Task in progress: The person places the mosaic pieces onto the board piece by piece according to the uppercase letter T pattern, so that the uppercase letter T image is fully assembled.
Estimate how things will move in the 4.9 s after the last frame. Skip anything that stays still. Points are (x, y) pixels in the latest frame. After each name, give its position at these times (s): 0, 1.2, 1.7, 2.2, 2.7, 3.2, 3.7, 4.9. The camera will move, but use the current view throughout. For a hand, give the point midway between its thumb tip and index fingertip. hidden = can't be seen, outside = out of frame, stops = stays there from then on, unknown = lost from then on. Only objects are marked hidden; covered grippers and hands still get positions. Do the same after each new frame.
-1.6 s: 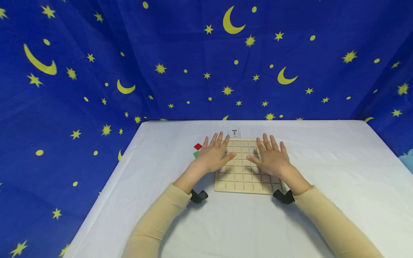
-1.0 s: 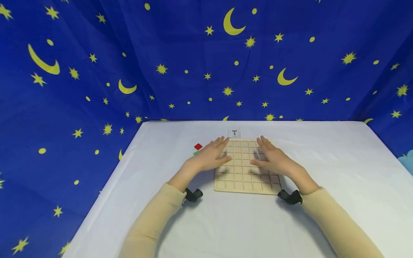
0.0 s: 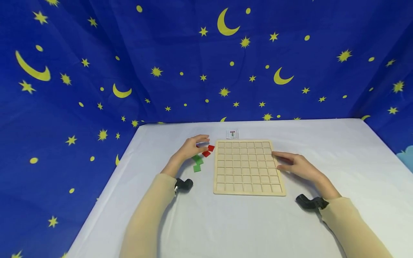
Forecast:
red square tile: (211, 148) (212, 146) (212, 146) (211, 144) (216, 140) (234, 139) (249, 141) (252, 150)
left hand: (207, 143) (210, 143) (210, 143) (210, 142) (215, 137) (234, 136) (248, 139) (252, 148)

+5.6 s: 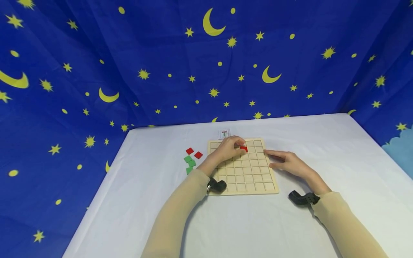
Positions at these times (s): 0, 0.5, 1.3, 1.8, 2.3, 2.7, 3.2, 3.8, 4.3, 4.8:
red square tile: (190, 151) (190, 151) (190, 151) (190, 151) (188, 148) (188, 148) (187, 144) (198, 137) (216, 136) (230, 140)
left hand: (244, 147) (229, 136) (191, 141) (187, 148) (187, 148) (186, 148) (184, 143) (195, 136) (214, 135) (228, 138)

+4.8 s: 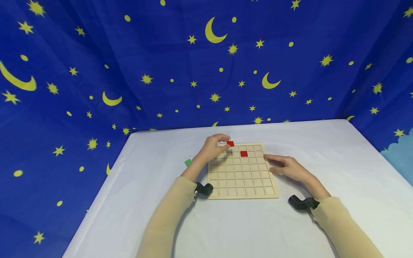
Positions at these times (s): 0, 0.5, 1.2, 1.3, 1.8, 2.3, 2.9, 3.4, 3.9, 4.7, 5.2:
red square tile: (230, 144) (235, 146) (236, 153) stops
red square tile: (199, 159) (199, 159) (199, 159) (199, 159) (199, 159) (199, 159) (199, 159) (199, 159) (199, 158) (199, 156) (203, 147)
left hand: (228, 142) (233, 144) (234, 151) (235, 152) (236, 152) (234, 150) (216, 144) (200, 149) (198, 157) (198, 156) (201, 146)

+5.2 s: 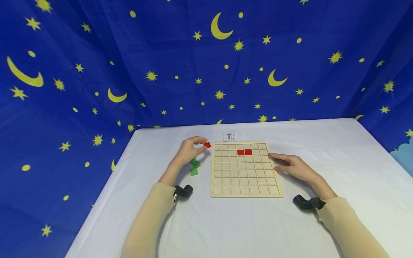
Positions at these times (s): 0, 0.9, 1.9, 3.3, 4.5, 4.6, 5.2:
red square tile: (207, 145) (232, 142) (233, 150) stops
left hand: (206, 144) (230, 142) (232, 149) (230, 143) (195, 151) (193, 153) (190, 157)

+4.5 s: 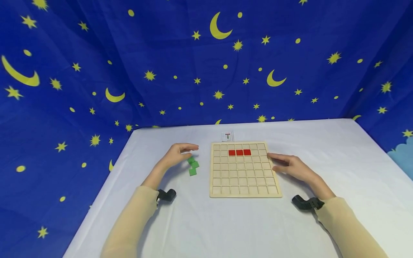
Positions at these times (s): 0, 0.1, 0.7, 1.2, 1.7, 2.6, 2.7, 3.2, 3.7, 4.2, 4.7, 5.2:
green square tile: (191, 161) (191, 161) (191, 160) (192, 159) (193, 158) (204, 146) (208, 145) (226, 143) (241, 144) (241, 152) (240, 157) (240, 158)
left hand: (194, 151) (192, 153) (189, 158) (190, 158) (190, 157) (201, 145) (205, 144) (223, 142) (238, 142) (239, 151) (238, 156) (239, 157)

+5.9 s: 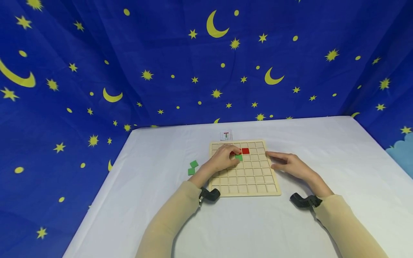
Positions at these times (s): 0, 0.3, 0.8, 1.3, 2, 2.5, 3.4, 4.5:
green square tile: (194, 164) (194, 164) (194, 164) (194, 164) (194, 164) (194, 164) (195, 160) (213, 153)
left hand: (239, 156) (238, 151) (214, 140) (192, 149) (191, 160) (193, 163) (192, 159) (211, 152)

